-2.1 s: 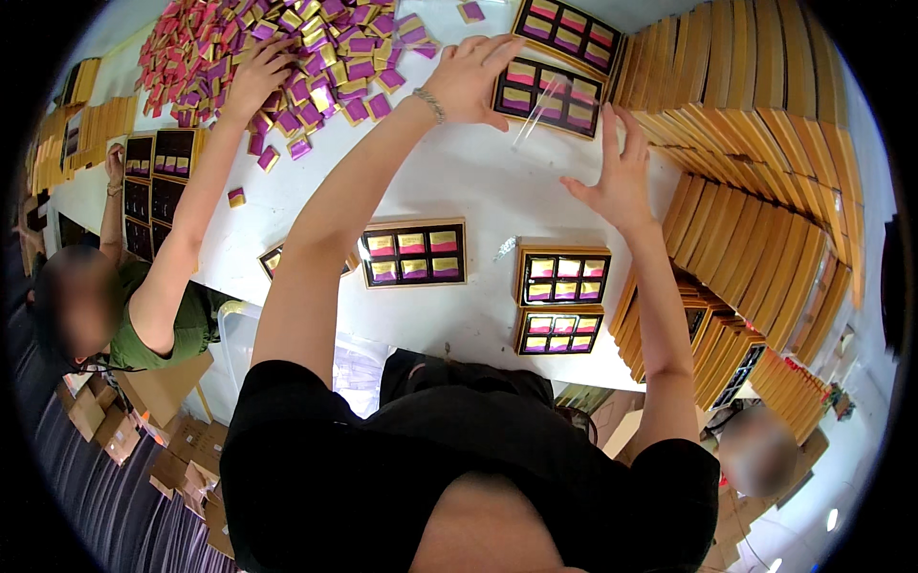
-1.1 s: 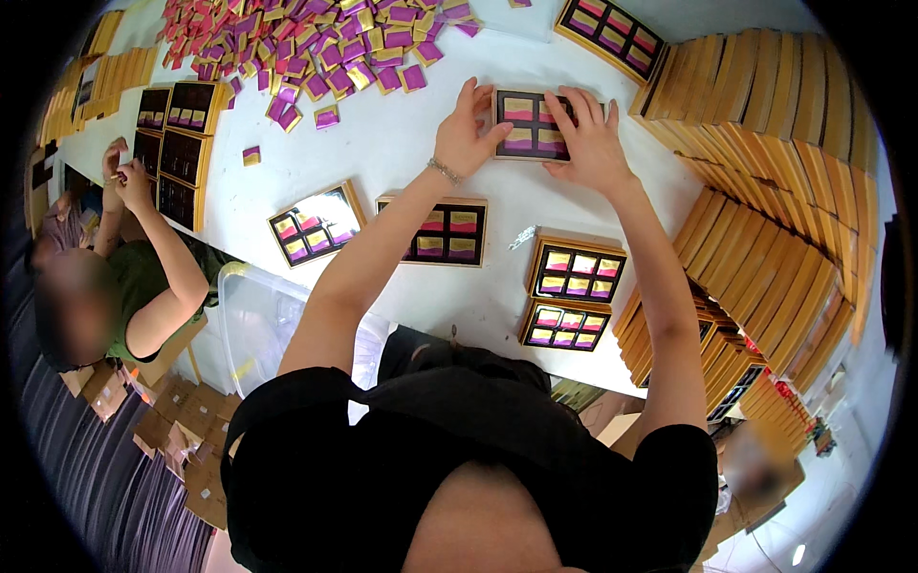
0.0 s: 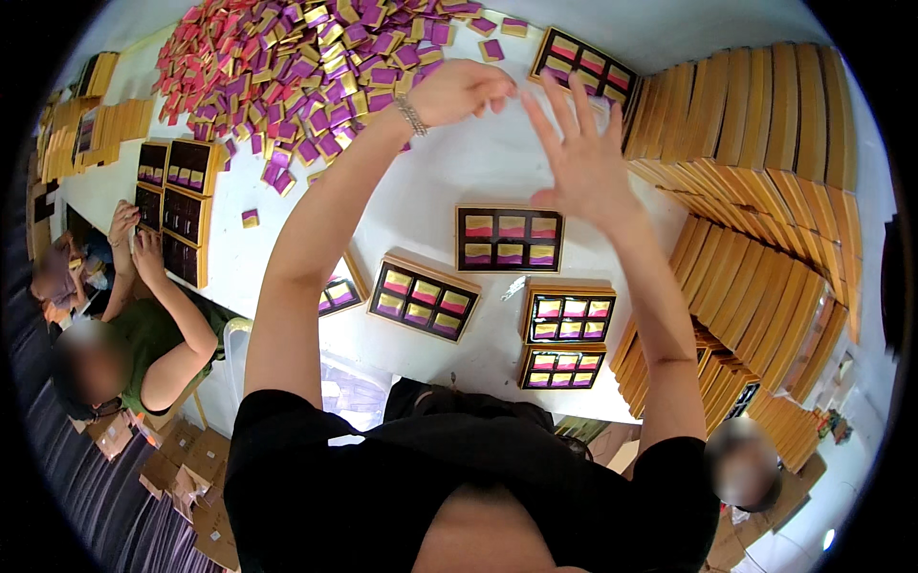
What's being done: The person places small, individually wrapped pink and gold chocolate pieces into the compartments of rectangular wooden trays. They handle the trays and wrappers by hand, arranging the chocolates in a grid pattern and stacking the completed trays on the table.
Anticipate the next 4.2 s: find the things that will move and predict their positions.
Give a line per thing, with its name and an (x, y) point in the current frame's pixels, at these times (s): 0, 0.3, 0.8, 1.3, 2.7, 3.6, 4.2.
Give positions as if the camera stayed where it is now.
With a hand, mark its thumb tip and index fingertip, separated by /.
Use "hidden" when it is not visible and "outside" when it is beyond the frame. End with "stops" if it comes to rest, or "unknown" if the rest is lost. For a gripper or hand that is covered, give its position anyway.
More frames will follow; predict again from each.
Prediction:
gold tray filled with chocolates: (585, 70) (585, 74) (518, 140) (509, 134) (446, 301) (316, 285) (639, 247)
clear plastic lid: (528, 129) (570, 179) (516, 140) (508, 135) (445, 309) (313, 294) (643, 253)
left hand: (504, 85)/(507, 86) (545, 84)/(569, 28) (485, 171)/(492, 90) (491, 146)/(457, 99) (410, 285)/(397, 255) (290, 277)/(304, 265) (658, 208)/(644, 203)
right hand: (544, 168)/(540, 83) (560, 234)/(615, 160) (541, 198)/(553, 123) (533, 179)/(521, 105) (482, 312)/(507, 283) (347, 282)/(346, 262) (649, 277)/(640, 255)

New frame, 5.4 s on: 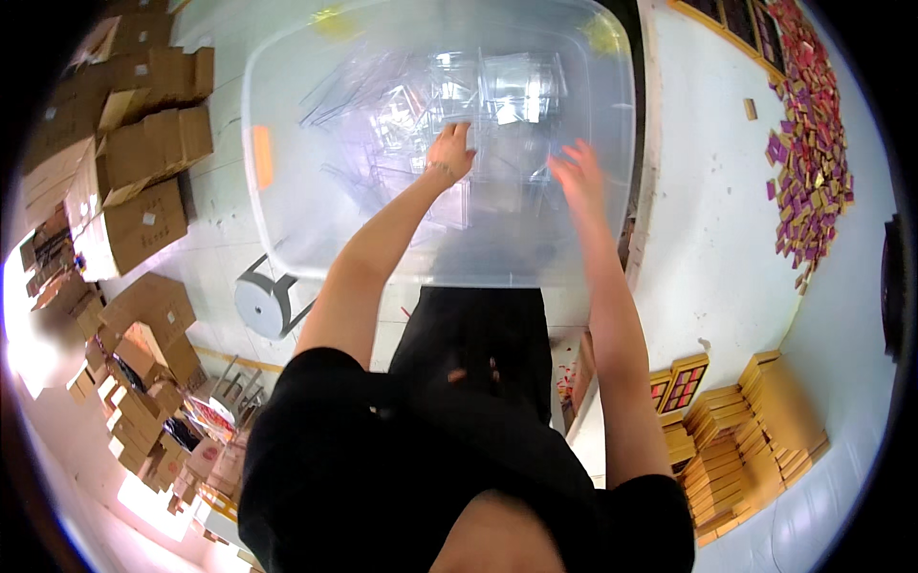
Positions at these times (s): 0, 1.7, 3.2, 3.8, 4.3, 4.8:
gold tray filled with chocolates: (656, 393) (656, 393) (656, 393) (656, 393) (656, 393) (684, 372)
gold tray filled with chocolates: (686, 384) (686, 384) (639, 370) (617, 380) (615, 393) (615, 393)
clear plastic lid: hidden (616, 462) (642, 375) (618, 382) (615, 393) (615, 393)
clear plastic lid: hidden (720, 253) (719, 255) (722, 255) (698, 430) (691, 385)
left hand: (471, 145)/(458, 119) (694, 235)/(711, 193) (629, 374)/(668, 323) (676, 252)/(709, 231) (700, 394)/(689, 387) (692, 347)/(687, 330)
right hand: (555, 159)/(576, 141) (594, 502)/(622, 429) (608, 381)/(657, 375) (590, 382)/(637, 377) (642, 397)/(698, 397) (651, 374)/(700, 372)

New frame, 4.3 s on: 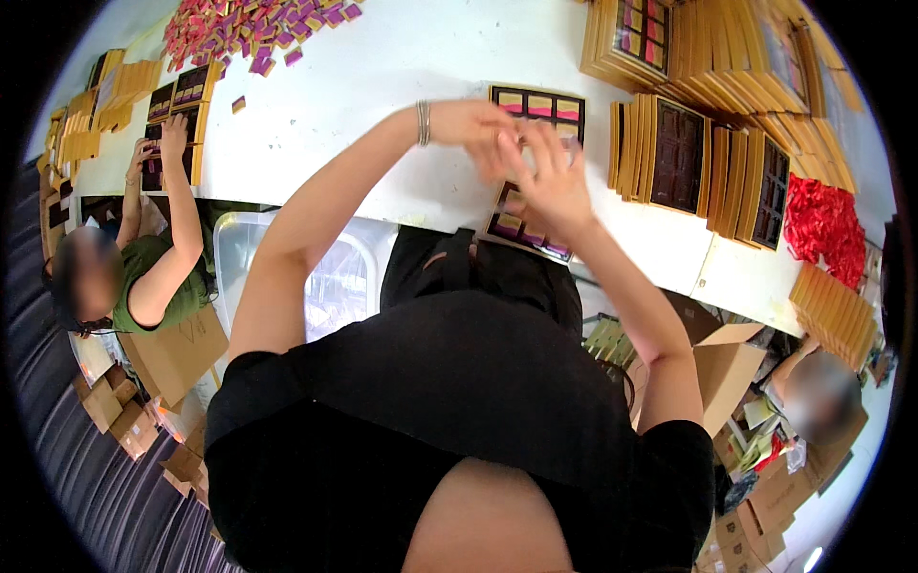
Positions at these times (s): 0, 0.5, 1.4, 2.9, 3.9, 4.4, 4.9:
gold tray filled with chocolates: (538, 116) (535, 119) (531, 106) (674, 28) (666, 18) stops
clear plastic lid: (528, 148) (534, 117) (531, 104) (679, 30) (666, 18) stops
left hand: (508, 124)/(511, 135) (504, 105)/(492, 106) (503, 97)/(487, 104) (637, 5)/(616, 12) (639, 140)/(648, 138) (583, 140)/(610, 141) (350, 126)/(377, 109)
right hand: (515, 206)/(507, 132) (545, 158)/(543, 89) (539, 142)/(544, 75) (805, 258)/(796, 238) (753, 198)/(734, 186) (706, 211)/(688, 188) (460, 52)/(450, 54)

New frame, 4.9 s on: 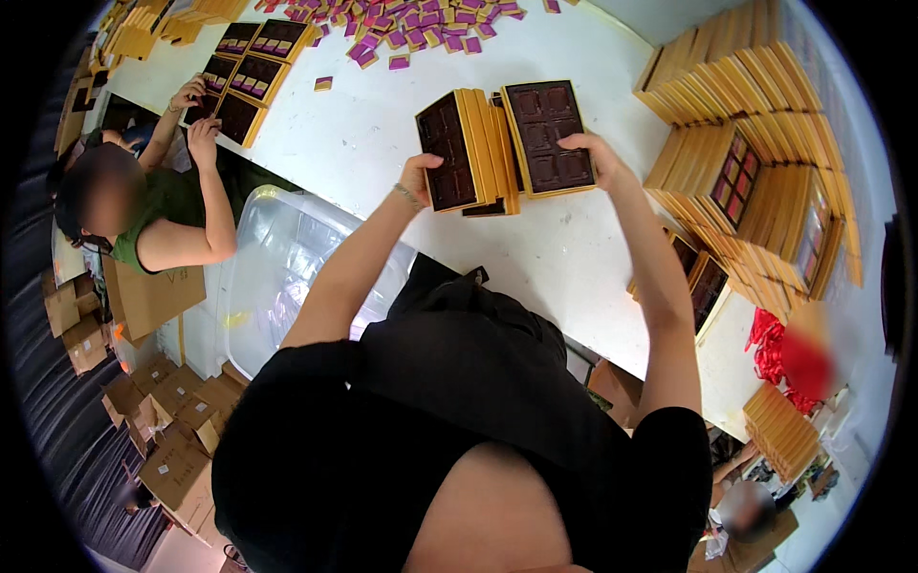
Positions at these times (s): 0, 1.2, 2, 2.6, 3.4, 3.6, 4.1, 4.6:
empty gold tray with brown insert: hidden (424, 100) (435, 75) stops
empty gold tray with brown insert: hidden (546, 78) (527, 77) stops
empty gold tray with brown insert: hidden (424, 217) (416, 153) (421, 125) stops
empty gold tray with brown insert: hidden (516, 130) (516, 130) (516, 130) (516, 130) (516, 130) (510, 124) (491, 118)
empty gold tray with brown insert: hidden (527, 234) (527, 234) (527, 234) (522, 194) (517, 187) stops
empty gold tray with brown insert: hidden (544, 251) (603, 198) (560, 61) (613, 118) (610, 117) (607, 108) (607, 108)
empty gold tray with brown insert: hidden hidden hidden (606, 175) (606, 175) (606, 175) (604, 171) (599, 154)
left hand: (432, 161)/(458, 151) (417, 100)/(437, 74) (402, 190)/(430, 137) (472, 237)/(504, 192) (509, 232)/(519, 183) (491, 194)/(491, 144) (491, 195)/(502, 153) (466, 192)/(482, 153)
right hand: (563, 144)/(547, 134) (552, 79)/(535, 65) (595, 224)/(574, 169) (571, 98)/(590, 46) (613, 150)/(619, 102) (605, 140)/(623, 110) (590, 150)/(610, 125) (640, 268)/(664, 273)

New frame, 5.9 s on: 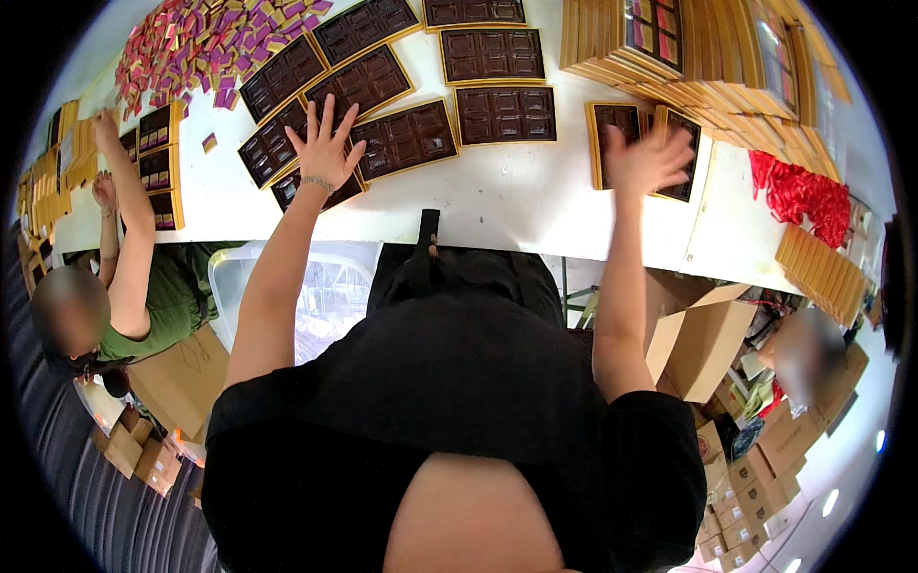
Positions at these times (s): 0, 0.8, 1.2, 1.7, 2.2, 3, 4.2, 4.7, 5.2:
empty gold tray with brown insert: (366, 24) (366, 24) (366, 24) (366, 24) (366, 24) (366, 24) (340, 16) (357, 14) (357, 24)
empty gold tray with brown insert: hidden (614, 144) (612, 142) (615, 132) (387, 222) (412, 195) stops
empty gold tray with brown insert: hidden (671, 163) (659, 213) (642, 233) (546, 217) (326, 256) (338, 236) stops
empty gold tray with brown insert: hidden hidden (661, 158) (661, 158) (661, 158) (661, 158) (653, 173) outside outside
right hand: (607, 131)/(654, 125) (628, 165)/(683, 170) (628, 237)/(681, 229) (618, 268)/(671, 246) (554, 255)/(580, 204) (368, 263)/(319, 228) (635, 188)/(678, 173) outside outside

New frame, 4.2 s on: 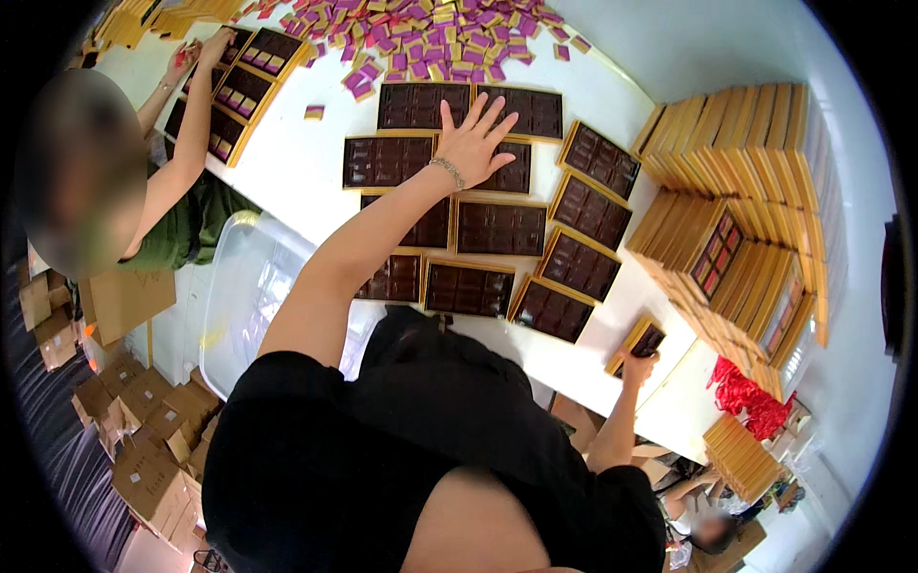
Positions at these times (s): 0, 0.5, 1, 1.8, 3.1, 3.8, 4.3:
empty gold tray with brown insert: (638, 344) (616, 90) (602, 116) (594, 112) (608, 121) stops
handful of pink and gold chocolates: hidden hidden hidden hidden outside outside (537, 64)
left hand: (508, 155)/(511, 114) (509, 145)/(514, 107) (508, 147)/(512, 110) (324, 97)/(291, 105) outside outside (295, 2)/(276, 11)
right hand: (620, 350)/(657, 351) (615, 122)/(630, 76) (589, 121)/(606, 97) (572, 99)/(596, 73) outside outside outside

